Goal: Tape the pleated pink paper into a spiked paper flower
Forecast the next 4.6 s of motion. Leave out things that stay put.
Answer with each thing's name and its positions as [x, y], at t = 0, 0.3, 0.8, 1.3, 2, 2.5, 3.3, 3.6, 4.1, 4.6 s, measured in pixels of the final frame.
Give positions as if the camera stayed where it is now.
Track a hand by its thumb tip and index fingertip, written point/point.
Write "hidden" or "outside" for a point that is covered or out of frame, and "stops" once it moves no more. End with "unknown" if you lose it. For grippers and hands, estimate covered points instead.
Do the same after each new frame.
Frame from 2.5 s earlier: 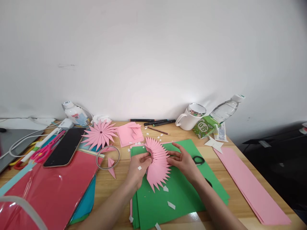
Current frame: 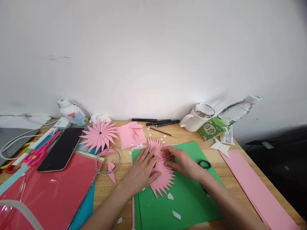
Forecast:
small white tape piece: hidden hidden hidden [164, 155] [163, 152] [163, 150] [162, 167] [163, 167] [165, 166] [165, 154]
left hand: [160, 173]/[159, 160] [160, 173]/[159, 160] [160, 174]/[160, 160] [160, 173]/[160, 161] [160, 173]/[161, 161] [159, 174]/[160, 162] [158, 168]/[164, 167] [160, 168]/[165, 172] [164, 166]/[162, 167] [160, 179]/[162, 163]
right hand: [167, 163]/[161, 153] [168, 163]/[160, 152] [167, 163]/[158, 149] [165, 152]/[168, 155] [166, 154]/[167, 159] [167, 149]/[168, 153] [162, 172]/[164, 172] [166, 167]/[165, 166] [168, 163]/[166, 168] [167, 153]/[167, 156]

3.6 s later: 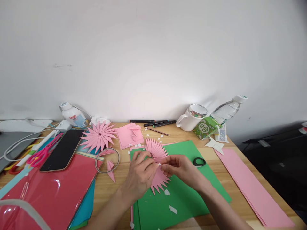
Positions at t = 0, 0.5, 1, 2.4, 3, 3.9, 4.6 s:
small white tape piece: [159, 164] [161, 162] [162, 153] hidden hidden hidden hidden
left hand: [156, 164]/[161, 168] [160, 162]/[158, 164] [158, 176]/[159, 161] [159, 175]/[162, 158] [159, 176]/[160, 162] stops
right hand: [162, 164]/[162, 164] [164, 159]/[162, 164] [164, 152]/[164, 154] [162, 151]/[162, 154] [163, 153]/[163, 156] [164, 155]/[161, 161] [164, 152]/[166, 158]

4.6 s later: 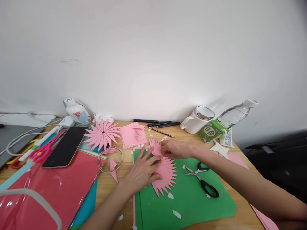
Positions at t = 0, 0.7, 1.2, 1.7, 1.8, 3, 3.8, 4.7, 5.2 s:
pleated pink paper fan: [164, 167] [163, 167] [163, 167] [163, 167] [163, 167] [164, 167] [163, 167] [163, 164] [155, 160]
right hand: [167, 154]/[170, 160] [165, 153]/[167, 158] [167, 154]/[168, 158] [167, 155]/[169, 159] [167, 156]/[169, 159] [167, 156]/[169, 160] [169, 156]/[171, 162] [161, 184]/[167, 165] [180, 176]/[168, 168]

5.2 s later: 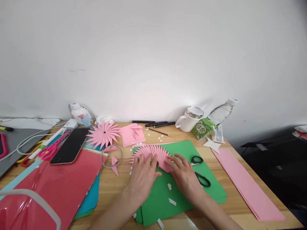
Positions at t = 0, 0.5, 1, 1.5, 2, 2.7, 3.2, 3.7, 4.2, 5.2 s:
left hand: [159, 173]/[157, 158] [147, 159]/[147, 148] [144, 163]/[147, 161] [141, 158]/[146, 159] [141, 158]/[148, 156] [142, 159]/[146, 154] [142, 153]/[145, 157] [142, 151]/[143, 155] stops
right hand: [175, 169]/[165, 162] [159, 159]/[156, 153] [151, 167]/[151, 153] [151, 166]/[151, 154] [151, 166]/[151, 154] [150, 167]/[151, 156] stops

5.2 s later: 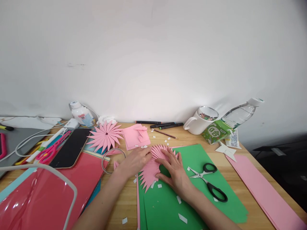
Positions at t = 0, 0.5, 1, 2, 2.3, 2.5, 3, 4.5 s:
left hand: [149, 156]/[149, 159] [151, 156]/[152, 159] [151, 156]/[153, 159] [152, 156]/[155, 160] [151, 156]/[154, 159] [151, 156]/[155, 159] [151, 157]/[154, 159] [150, 165]/[154, 161]

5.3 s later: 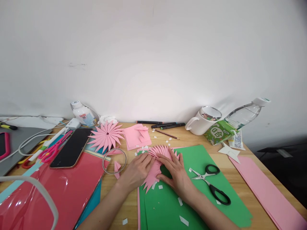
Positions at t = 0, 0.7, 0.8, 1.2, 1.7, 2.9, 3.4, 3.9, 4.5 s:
left hand: [151, 166]/[156, 160] [149, 165]/[155, 160] [149, 165]/[155, 160] [150, 164]/[155, 159] [151, 163]/[155, 160] [148, 159]/[155, 160] stops

